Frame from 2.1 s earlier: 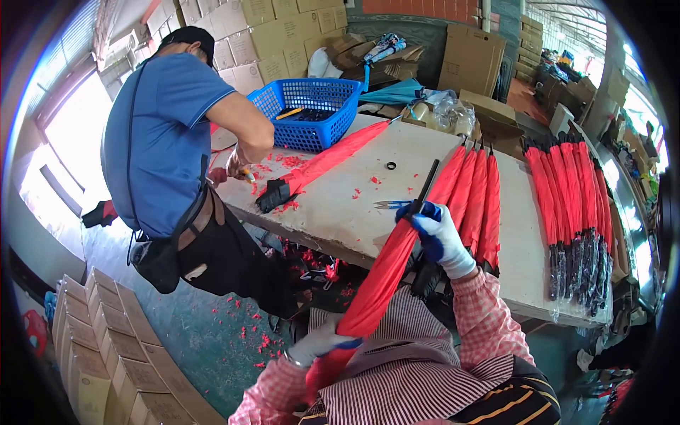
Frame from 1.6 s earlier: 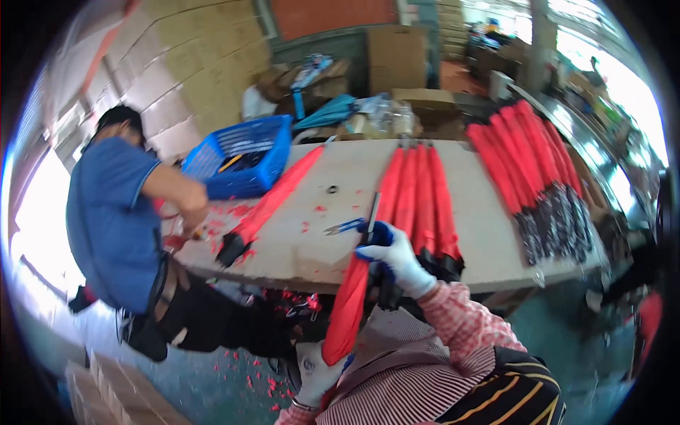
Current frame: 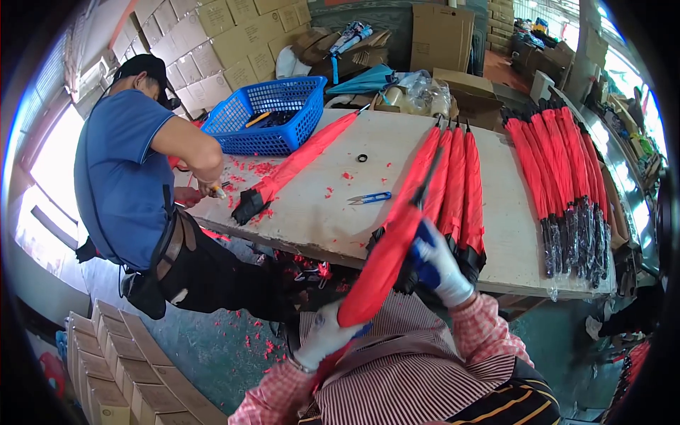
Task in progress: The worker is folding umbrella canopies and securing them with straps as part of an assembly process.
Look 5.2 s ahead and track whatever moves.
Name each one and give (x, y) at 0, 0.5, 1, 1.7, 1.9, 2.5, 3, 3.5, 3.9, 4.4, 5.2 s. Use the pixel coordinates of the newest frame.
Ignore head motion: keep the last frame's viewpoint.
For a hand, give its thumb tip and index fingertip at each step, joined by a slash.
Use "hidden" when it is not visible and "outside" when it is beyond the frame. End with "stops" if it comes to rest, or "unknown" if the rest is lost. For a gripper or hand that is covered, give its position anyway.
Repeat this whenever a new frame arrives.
red folded umbrella with black trim: (382, 268) (504, 182) (482, 178) (483, 187) stops
red folded umbrella with black trim: (297, 161) (297, 161) (302, 160) (319, 280) (316, 297) (313, 284) (305, 297) (306, 307) (333, 328) (326, 336) (335, 357)
blue thread snips: (370, 198) (370, 198) (370, 198) (370, 198) (370, 198) (370, 198) (370, 198) (373, 209) (378, 225) (394, 247) (377, 319)
small black ring: (362, 157) (362, 157) (362, 157) (362, 157) (362, 157) (358, 159) (354, 221) (349, 226) stops
left hand: (366, 328)/(356, 306) (316, 196)/(290, 176) (285, 195)/(267, 184) (294, 361)/(296, 331) (308, 340)/(308, 312) (290, 317)/(312, 306) (279, 334)/(308, 321) (286, 329)/(297, 324) (318, 337)/(330, 340) (338, 344)/(333, 330) (344, 366)/(342, 358)
right hand: (409, 258)/(399, 222) (490, 182)/(502, 175) (475, 193)/(486, 178) (298, 284)/(293, 265) (306, 282)/(293, 263) (354, 163)/(352, 157) (351, 231)/(346, 222) (356, 207)/(356, 198) (362, 212)/(347, 218) (384, 234)/(366, 249) (373, 332)/(364, 335)

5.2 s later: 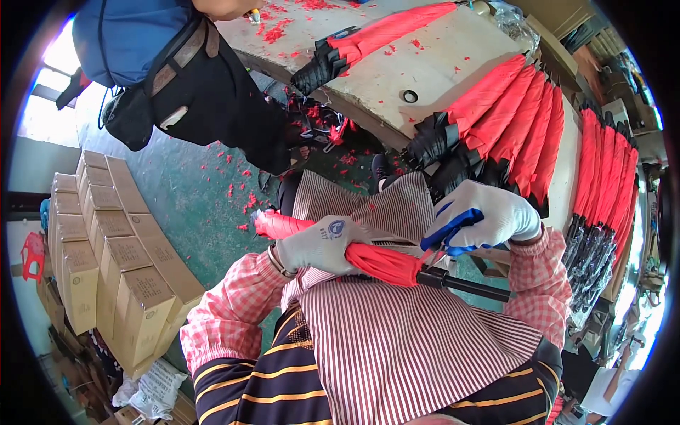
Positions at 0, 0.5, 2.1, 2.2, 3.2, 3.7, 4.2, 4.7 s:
red folded umbrella with black trim: (345, 250) (342, 244) (343, 242) (343, 241) (332, 199) (311, 166) (364, 201) (427, 229)
blue thread snips: (448, 234) (440, 229) (443, 236) (443, 236) (447, 67) (440, 78) stops
small black ring: (409, 96) (409, 96) (409, 96) (409, 96) (409, 96) (414, 79) (511, 96) (499, 130)
left hand: (367, 277)/(365, 262) (363, 271)/(361, 255) (361, 273)/(370, 244) (360, 273)/(370, 244) (352, 225)/(354, 194) (330, 179)/(326, 160) (382, 201)/(372, 171) (432, 231)/(418, 193)
right hand: (452, 256)/(428, 251) (441, 249)/(421, 246) (445, 255)/(426, 247) (447, 253)/(429, 245) (444, 72)/(444, 64) (417, 86)/(414, 74) (541, 125)/(504, 89) (516, 187)/(489, 142)

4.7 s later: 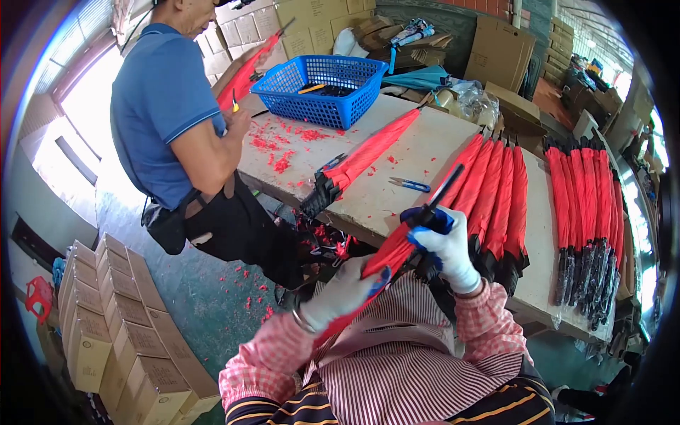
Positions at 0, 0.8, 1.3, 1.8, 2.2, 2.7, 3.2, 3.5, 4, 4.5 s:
red folded umbrella with black trim: (372, 278) (377, 274) (382, 272) (406, 224) (517, 199) (493, 197) (497, 201) (497, 201) (497, 201) hidden
red folded umbrella with black trim: (363, 157) (363, 157) (363, 157) (363, 157) (363, 157) (372, 154) (371, 231) (365, 253) (355, 247) (324, 251)
small black ring: (424, 216) (422, 228) (427, 230) hidden hidden hidden hidden hidden hidden hidden
left hand: (388, 287)/(379, 269) (386, 282)/(381, 269) (395, 278)/(390, 268) (441, 188)/(445, 208) (361, 180)/(345, 159) (354, 188)/(339, 171) (319, 302)/(306, 269) (327, 292)/(330, 254) (334, 249)/(321, 234) (299, 244)/(289, 240)
right hand: (409, 243)/(405, 226) (416, 247)/(423, 199) (427, 241)/(433, 201) (395, 286)/(404, 231) (524, 174)/(537, 167) (482, 190)/(502, 175) (384, 185)/(377, 180) (338, 248)/(324, 230) (350, 187)/(349, 166) (321, 90)/(318, 87)

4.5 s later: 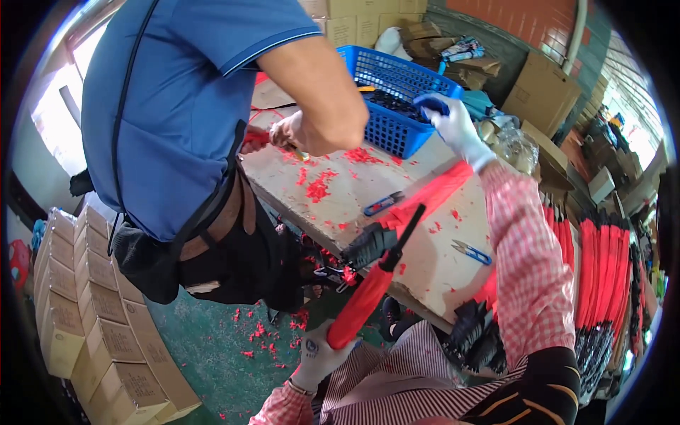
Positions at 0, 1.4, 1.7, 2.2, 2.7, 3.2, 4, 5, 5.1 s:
red folded umbrella with black trim: (356, 311) (314, 327) (334, 342) (380, 391) (400, 395) (408, 398) (434, 374) (478, 396) (471, 422)
bunch of black rings: hidden hidden (492, 212) (470, 235) (467, 259) (479, 265) stops
small black ring: hidden hidden hidden hidden hidden hidden (569, 300) (559, 358) (570, 373)
left hand: (358, 346)/(342, 335) (321, 348)/(307, 338) (340, 365)/(327, 352) (374, 405)/(364, 395) (394, 409)/(381, 400) (397, 412)/(385, 402) (425, 400)/(410, 385) (459, 424)/(450, 408) outside
right hand: (425, 118)/(419, 110) (370, 98)/(363, 100) (481, 211)/(481, 207) (471, 257)/(470, 252) (473, 277)/(475, 259) (513, 262)/(510, 247) (574, 315)/(563, 289) (560, 377)/(542, 355) (568, 393)/(553, 366)

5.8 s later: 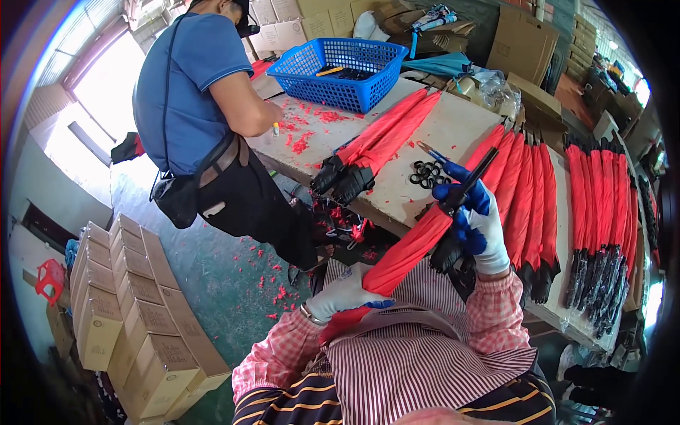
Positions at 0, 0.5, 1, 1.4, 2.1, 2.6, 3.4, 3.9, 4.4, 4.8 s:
red folded umbrella with black trim: (393, 268) (399, 261) (407, 267) (408, 268) (373, 281) (399, 271) (550, 196) (514, 197) (520, 193) (520, 193)
red folded umbrella with black trim: (388, 146) (388, 146) (388, 146) (388, 146) (388, 146) (388, 146) (388, 146) (397, 142) (389, 220) (363, 238)
small black ring: (452, 201) (452, 201) (463, 215) (468, 215) (448, 219) (459, 223) hidden hidden hidden hidden
left hand: (388, 300)/(372, 276) (394, 307)/(374, 272) (400, 309)/(378, 280) (396, 309)/(385, 281) (362, 316)/(379, 291) (386, 314)/(378, 290) (422, 178)/(406, 153) (383, 176)/(368, 156) (335, 282)/(344, 254) (352, 286)/(343, 265)
right hand: (453, 214)/(448, 180) (446, 222)/(449, 179) (457, 237)/(459, 189) (460, 234)/(465, 189) (454, 231)/(456, 185) (459, 243)/(459, 196) (547, 193)/(565, 181) (506, 203)/(524, 184) (408, 194)/(402, 196) (419, 193)/(423, 181)

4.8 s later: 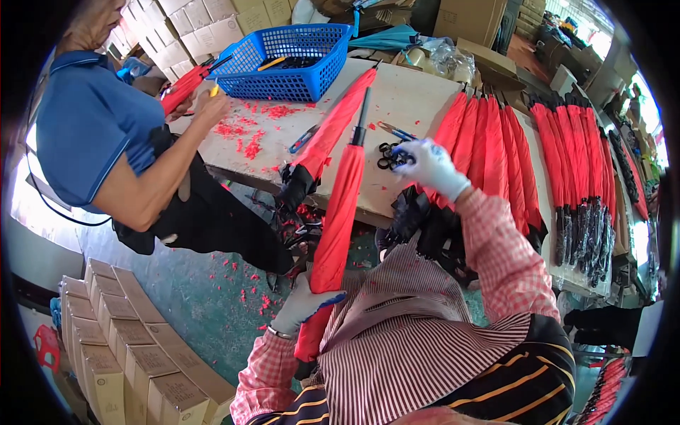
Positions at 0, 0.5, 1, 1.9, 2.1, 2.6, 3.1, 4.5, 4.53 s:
red folded umbrella with black trim: (335, 239) (354, 249) (362, 244) (369, 262) (364, 263) (353, 280) (367, 263) (380, 266) (380, 265)
small black ring: hidden hidden (435, 113) (483, 144) (476, 160) (431, 198) (427, 188) (456, 196) (456, 193)
left hand: (340, 303)/(324, 281) (352, 314)/(337, 285) (364, 332)/(343, 303) (373, 315)/(350, 300) (370, 313)/(343, 299) (351, 350)/(358, 326) (367, 328)/(351, 303) (386, 331)/(365, 304) (386, 331)/(366, 303)
right hand: (390, 185)/(392, 171) (410, 171)/(409, 155) (465, 117)/(447, 99) (505, 151)/(469, 120) (501, 168)/(462, 135) (453, 217)/(418, 177) (420, 208)/(412, 163) (457, 222)/(445, 177) (454, 219)/(444, 176)

